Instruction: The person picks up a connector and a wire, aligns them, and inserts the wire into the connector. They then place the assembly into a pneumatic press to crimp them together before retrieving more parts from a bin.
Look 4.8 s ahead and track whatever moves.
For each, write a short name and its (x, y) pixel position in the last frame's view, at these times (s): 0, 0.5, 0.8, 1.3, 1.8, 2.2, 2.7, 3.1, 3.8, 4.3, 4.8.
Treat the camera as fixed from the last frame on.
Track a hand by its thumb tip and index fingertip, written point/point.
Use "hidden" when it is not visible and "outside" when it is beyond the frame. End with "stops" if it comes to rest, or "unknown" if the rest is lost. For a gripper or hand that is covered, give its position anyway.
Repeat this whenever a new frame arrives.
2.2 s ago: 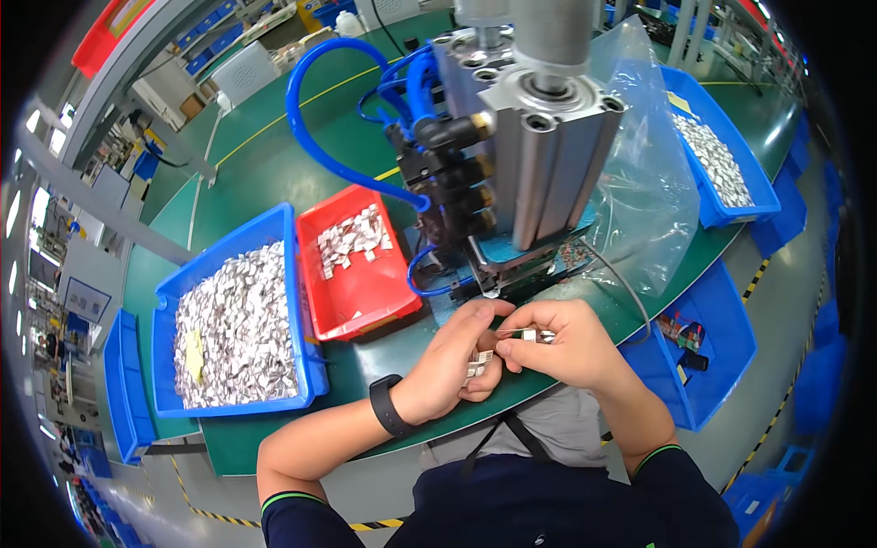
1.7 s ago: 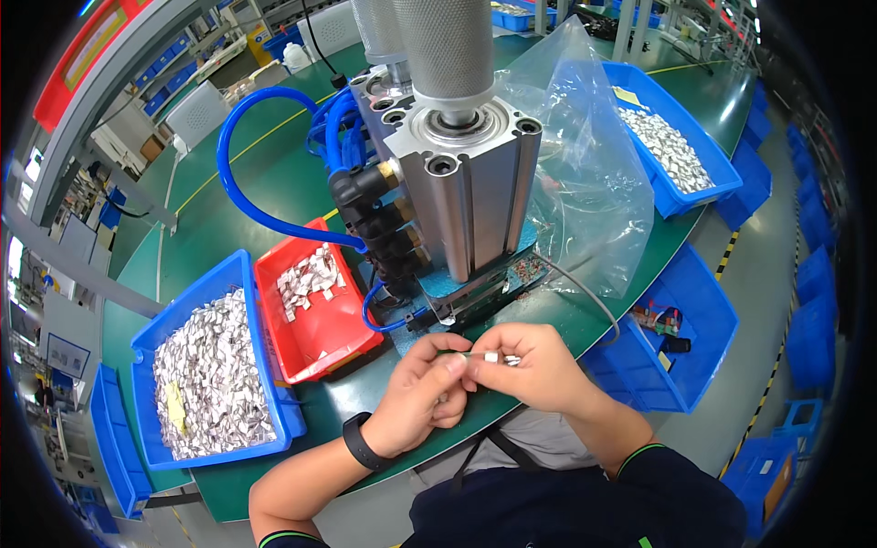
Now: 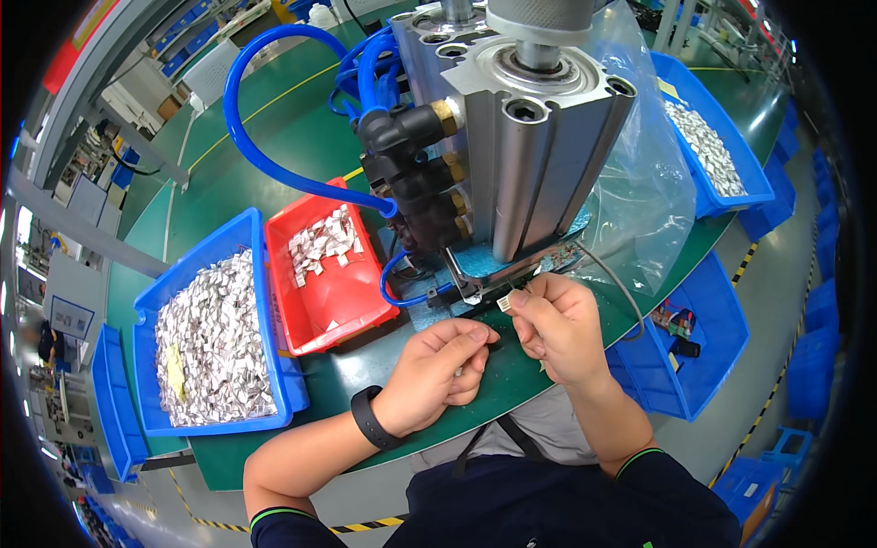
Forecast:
white connector with wire: hidden (504, 301) (499, 321) (494, 334) hidden hidden hidden hidden hidden hidden hidden
white connector with wire: hidden hidden hidden hidden (457, 377) (492, 337) (497, 337) (511, 325) (507, 303) (501, 318) (493, 326)
handful of white wired connectors: hidden hidden hidden hidden (493, 356) (528, 324) (538, 337) hidden hidden hidden (521, 326)
left hand: (476, 334)/(493, 339) (476, 333)/(491, 340) (479, 337)/(489, 336) (471, 332)/(481, 334) (459, 318)/(483, 326) (478, 332)/(491, 332) (480, 338)/(488, 331) (478, 337)/(488, 332) (475, 335)/(484, 335) (477, 337)/(483, 338) (481, 341)/(487, 339)

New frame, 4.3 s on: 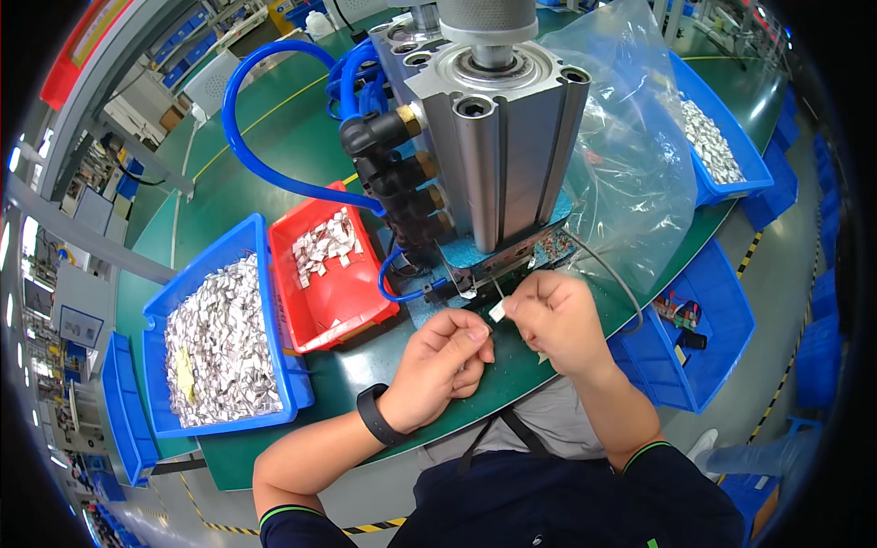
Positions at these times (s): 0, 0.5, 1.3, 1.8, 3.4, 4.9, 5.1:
white connector with wire: hidden hidden (456, 370) (481, 333) hidden (509, 325) hidden
handful of white wired connectors: hidden (517, 319) (507, 352) (527, 320) hidden (513, 324) (497, 356)
left hand: (475, 330)/(481, 331) (479, 334)/(485, 332) (457, 318)/(481, 323) (451, 314)/(480, 322) (471, 325)/(479, 330) (455, 318)/(480, 327) (450, 315)/(479, 325)
right hand: (509, 303)/(513, 312) (487, 325)/(491, 322) (477, 357)/(476, 352) (493, 328)/(493, 333) unknown

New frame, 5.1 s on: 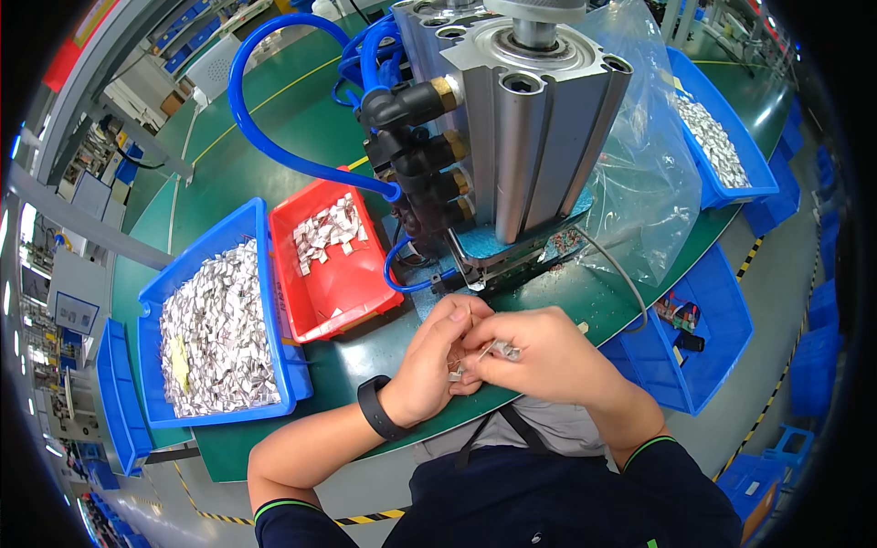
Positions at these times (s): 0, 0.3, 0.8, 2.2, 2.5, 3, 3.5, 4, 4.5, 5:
white connector with wire: (460, 370) (467, 367) (510, 334) (508, 293) (505, 295) (500, 315) hidden hidden hidden hidden
white connector with wire: hidden hidden hidden hidden hidden hidden (463, 368) (491, 335) (513, 338) (496, 331)
handful of white wired connectors: (504, 351) (510, 347) (540, 305) hidden hidden (535, 316) (512, 342) (528, 318) (539, 311) (542, 310)
left hand: (458, 308)/(485, 318) (463, 308)/(490, 317) (493, 334)/(499, 334) (484, 325)/(489, 330) (485, 326)/(491, 329) (489, 328)/(492, 325) (462, 308)/(489, 318) (474, 316)/(491, 320) (482, 334)/(491, 321) (506, 343)/(503, 336)
right hand: (478, 361)/(475, 349) (483, 355)/(480, 342) (513, 316)/(508, 317) (520, 279)/(522, 288) (518, 283)/(521, 291) (503, 319)/(504, 316) (482, 351)/(471, 349) (493, 324)/(493, 321) (510, 317)/(509, 322) (506, 311)/(512, 315)

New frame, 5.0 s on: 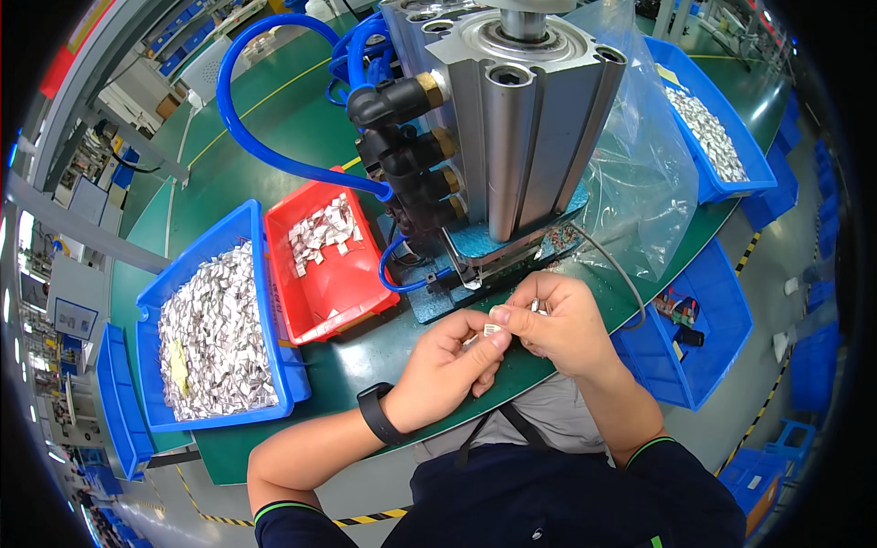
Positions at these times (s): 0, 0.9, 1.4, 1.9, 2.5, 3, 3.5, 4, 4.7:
white connector with wire: (492, 330) (501, 313) (502, 289) (502, 287) (495, 312) hidden hidden hidden hidden
white connector with wire: hidden hidden hidden hidden hidden hidden (470, 338) (501, 334) (528, 297)
handful of white wired connectors: (539, 308) hidden hidden hidden (525, 310) (528, 305) (514, 337) (530, 336) hidden
left hand: (502, 342)/(500, 334) (473, 321)/(476, 328) (475, 322)/(478, 329) (476, 321)/(479, 328) (481, 326)/(484, 326) (474, 321)/(481, 322) (482, 350)/(481, 304) (490, 346)/(493, 321) (504, 521)/(480, 520)
right hand: (502, 310)/(508, 313) (514, 305)/(510, 315) (514, 277)/(519, 293) (513, 275)/(518, 292) (491, 315)/(497, 314) (502, 312)/(506, 315) (491, 347)/(479, 322) (505, 347)/(509, 336) (539, 290)/(537, 299)

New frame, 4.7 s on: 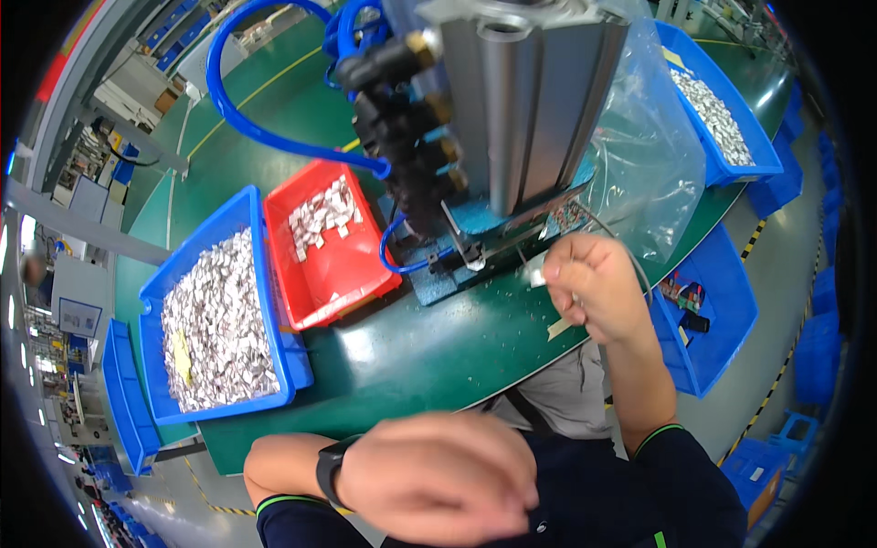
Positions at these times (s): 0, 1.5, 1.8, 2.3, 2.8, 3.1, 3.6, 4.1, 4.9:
white connector with wire: (537, 277) (537, 294) (547, 306) hidden hidden hidden hidden hidden hidden
handful of white wired connectors: hidden (572, 278) (591, 290) (732, 108) hidden hidden hidden hidden hidden
left hand: (512, 508)/(489, 506) outside (543, 454)/(558, 432) (509, 364)/(507, 376) (496, 340)/(507, 314) (458, 489)/(457, 479) (444, 452)/(441, 453) (361, 456)/(368, 471) (606, 425)/(614, 418)
right hand: (549, 270)/(546, 279) (543, 285)/(552, 290) (555, 302)/(564, 303) (729, 109)/(734, 113) (680, 303)/(677, 309) (608, 366)/(607, 368) (526, 325)/(527, 324) (479, 311)/(477, 308) (400, 290)/(396, 284)

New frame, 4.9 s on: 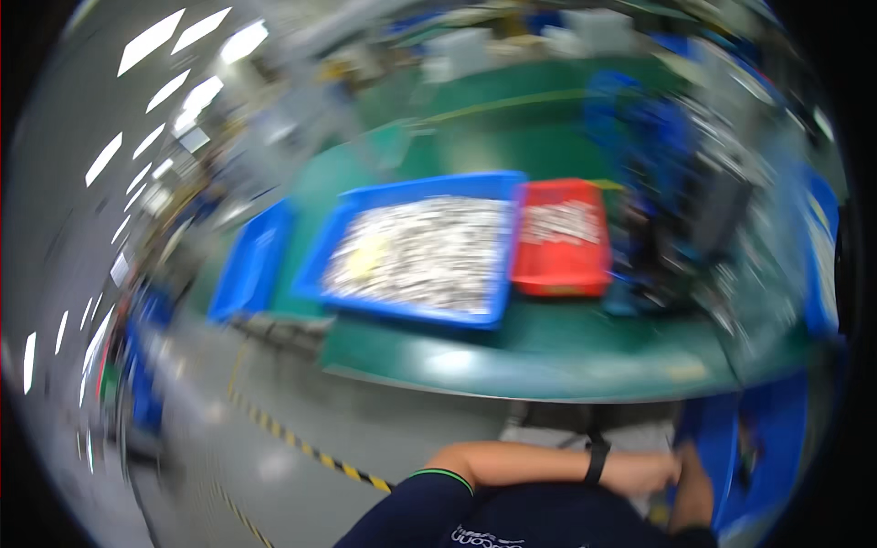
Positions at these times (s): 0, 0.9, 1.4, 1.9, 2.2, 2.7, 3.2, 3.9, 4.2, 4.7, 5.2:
left hand: (661, 484)/(668, 482) (672, 538)/(706, 521) (712, 539)/(749, 524) (699, 487)/(749, 416) (673, 395)/(682, 362) (667, 365)/(692, 346) (703, 387)/(722, 367) (416, 253)/(424, 239) (465, 276)/(461, 252) (475, 293)/(480, 259) (439, 223)/(430, 215)
right hand: (550, 311)/(547, 307) (696, 415)/(699, 415) (655, 433)/(660, 424) (554, 425)/(548, 426) (589, 472)/(589, 466) (576, 460)/(571, 405) (565, 473)/(550, 389) (587, 388)/(588, 375) (586, 391)/(585, 377) stops

